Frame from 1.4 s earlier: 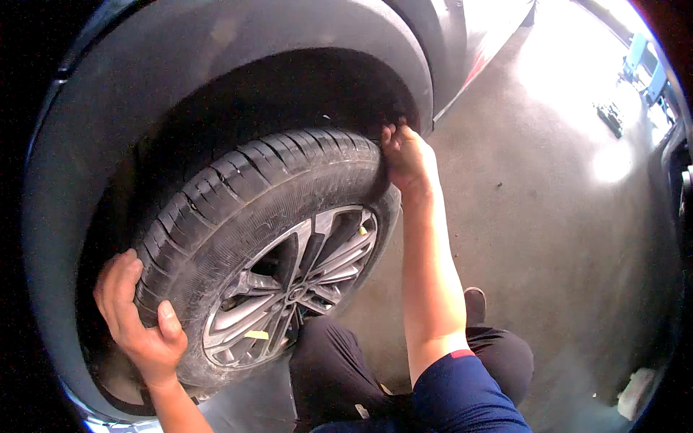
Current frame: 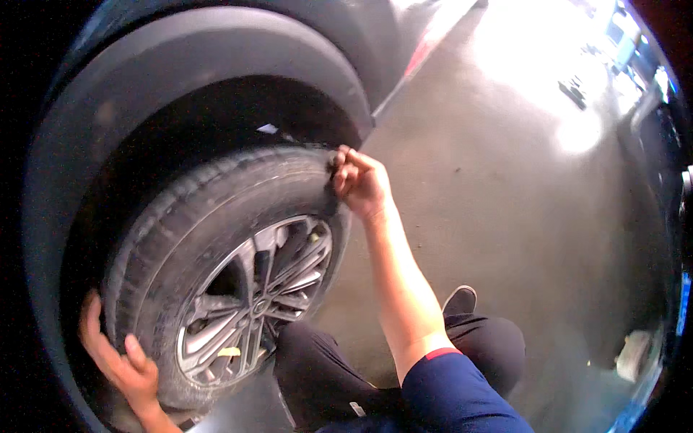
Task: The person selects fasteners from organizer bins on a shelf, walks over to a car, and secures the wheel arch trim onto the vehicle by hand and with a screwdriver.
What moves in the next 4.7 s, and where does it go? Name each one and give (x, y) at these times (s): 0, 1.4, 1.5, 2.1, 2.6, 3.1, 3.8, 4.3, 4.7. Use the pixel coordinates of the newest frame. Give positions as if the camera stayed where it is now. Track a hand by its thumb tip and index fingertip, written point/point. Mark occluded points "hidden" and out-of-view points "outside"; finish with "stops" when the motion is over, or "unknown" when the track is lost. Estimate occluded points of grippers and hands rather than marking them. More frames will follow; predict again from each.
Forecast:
gray-handled screwdriver: hidden hidden hidden (584, 90) (584, 90) (583, 90) (598, 76) (594, 65) (627, 130)
left hand: (124, 334)/(93, 300) (484, 96)/(477, 108) (516, 59)/(517, 67) (536, 32)/(532, 37) (534, 25)/(535, 28) (573, 31)/(576, 39) (560, 50)/(564, 58) (636, 152)/(635, 165) (647, 196)/(641, 210)
right hand: (352, 149)/(344, 150) (632, 221)/(626, 224) (634, 215)/(628, 218) (622, 98)/(619, 100) (591, 90)/(589, 93) (584, 93)/(582, 96) (602, 77)/(602, 84) (599, 72)/(594, 67) (627, 135)/(626, 130)

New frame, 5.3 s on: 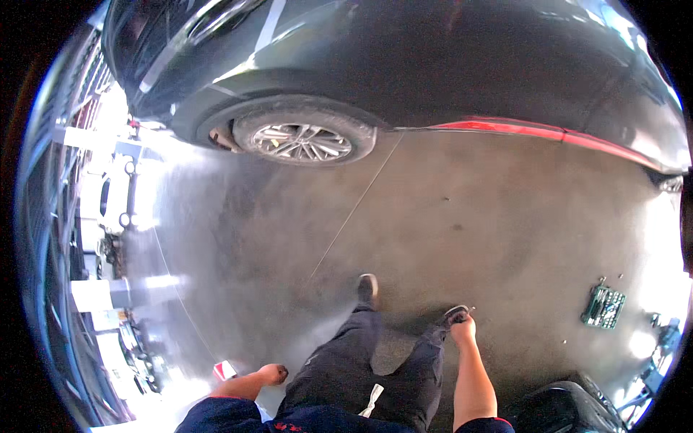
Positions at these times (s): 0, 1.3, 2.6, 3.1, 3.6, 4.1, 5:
gray-handled screwdriver: (461, 315) (259, 156) (240, 126) stops
left hand: (284, 371)/(283, 374) (247, 151)/(253, 150) (230, 111)/(239, 104) (230, 111)/(238, 106) (233, 112)/(244, 107) (233, 128)/(232, 126) (226, 128)/(225, 126)
right hand: (453, 326)/(453, 317) (261, 162)/(265, 161) (249, 131)/(253, 120) (250, 130)/(254, 119) (253, 131)/(258, 123) (252, 129)/(258, 120) (253, 127)/(252, 123)

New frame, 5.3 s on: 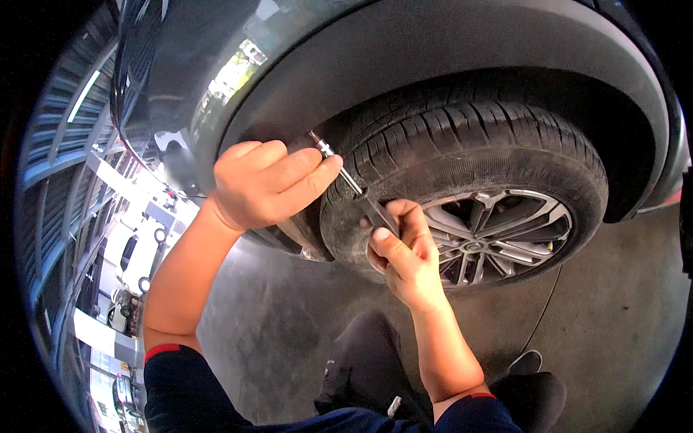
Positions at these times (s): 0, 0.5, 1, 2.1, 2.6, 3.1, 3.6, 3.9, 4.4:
left hand: (314, 175)/(332, 164) (315, 166)/(335, 154) (308, 162)/(338, 146) (306, 165)/(343, 139) (309, 165)/(342, 140) (311, 166)/(344, 141) (312, 167)/(344, 141) (312, 159)/(342, 140) (312, 160)/(341, 141)
right hand: (385, 221)/(381, 206) (389, 217)/(384, 201) (395, 204)/(359, 228) (376, 228)/(379, 221) (404, 210)/(370, 226) (402, 215)/(375, 227) (381, 227)/(388, 213) (407, 208)/(380, 221) (383, 221)/(389, 212)

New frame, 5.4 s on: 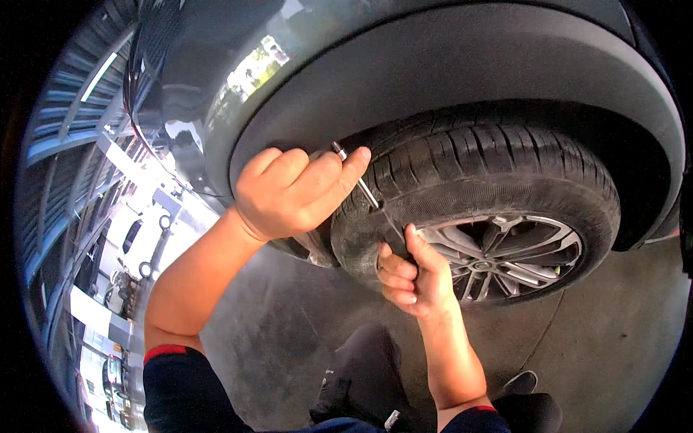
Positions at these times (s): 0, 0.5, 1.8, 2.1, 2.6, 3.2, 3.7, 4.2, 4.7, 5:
right hand: (417, 225)/(382, 249) (405, 237)/(392, 231) (408, 241)/(390, 230) (414, 229)/(381, 239) (413, 230)/(385, 241) (405, 241)/(389, 231) (402, 236)/(380, 234) (418, 229)/(388, 235) (415, 223)/(383, 241) (397, 235)/(383, 230)

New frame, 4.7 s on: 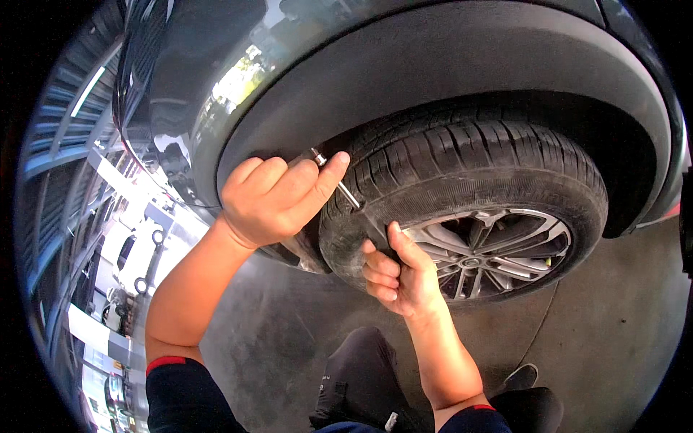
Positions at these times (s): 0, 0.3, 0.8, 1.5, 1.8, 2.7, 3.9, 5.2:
gray-handled screwdriver: (360, 208) (356, 208) (363, 207) (369, 224) (323, 248) (336, 281) (389, 366) hidden
left hand: (316, 176)/(343, 155) (317, 177)/(343, 158) (318, 176)/(343, 159) (313, 217)/(332, 202) (291, 271)/(297, 263) (326, 254)/(333, 265) (328, 304)/(343, 293) (324, 240)/(334, 239)
right hand: (399, 223)/(368, 242) (382, 237)/(368, 232) (406, 222)/(371, 244) (396, 244)/(366, 252) (350, 263)/(346, 264) (344, 282)/(339, 288) (346, 314)/(351, 312) (296, 228)/(297, 219)

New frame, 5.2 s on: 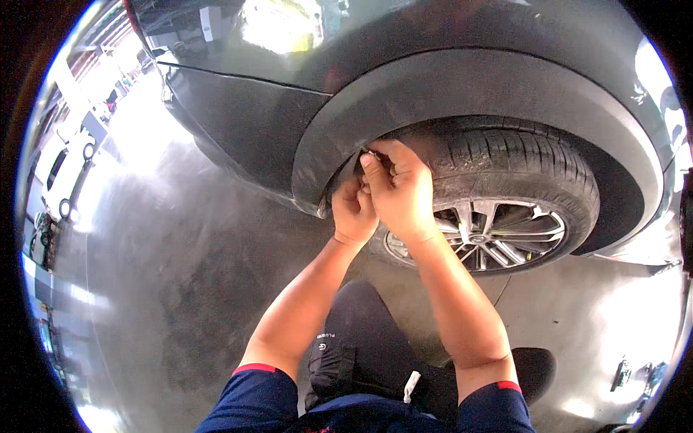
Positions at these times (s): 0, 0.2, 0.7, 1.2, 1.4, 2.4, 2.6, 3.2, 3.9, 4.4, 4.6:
left hand: (370, 182)/(375, 184) (370, 184)/(376, 185) (368, 186)/(377, 190) (378, 189)/(378, 190) (389, 192)/(379, 180) (365, 185)/(374, 189) (373, 188)/(375, 189) (366, 187)/(371, 191) (378, 187)/(381, 182) (380, 190)/(376, 190) (385, 198)/(376, 189)
right hand: (368, 161)/(370, 151) (369, 157)/(370, 150) (367, 155)/(368, 150) (367, 151)/(374, 154) (367, 148)/(371, 152) (362, 150)/(359, 162) (364, 154)/(363, 155) (357, 151)/(354, 162) (365, 148)/(366, 160) (365, 151)/(364, 152) (363, 152)/(365, 148)

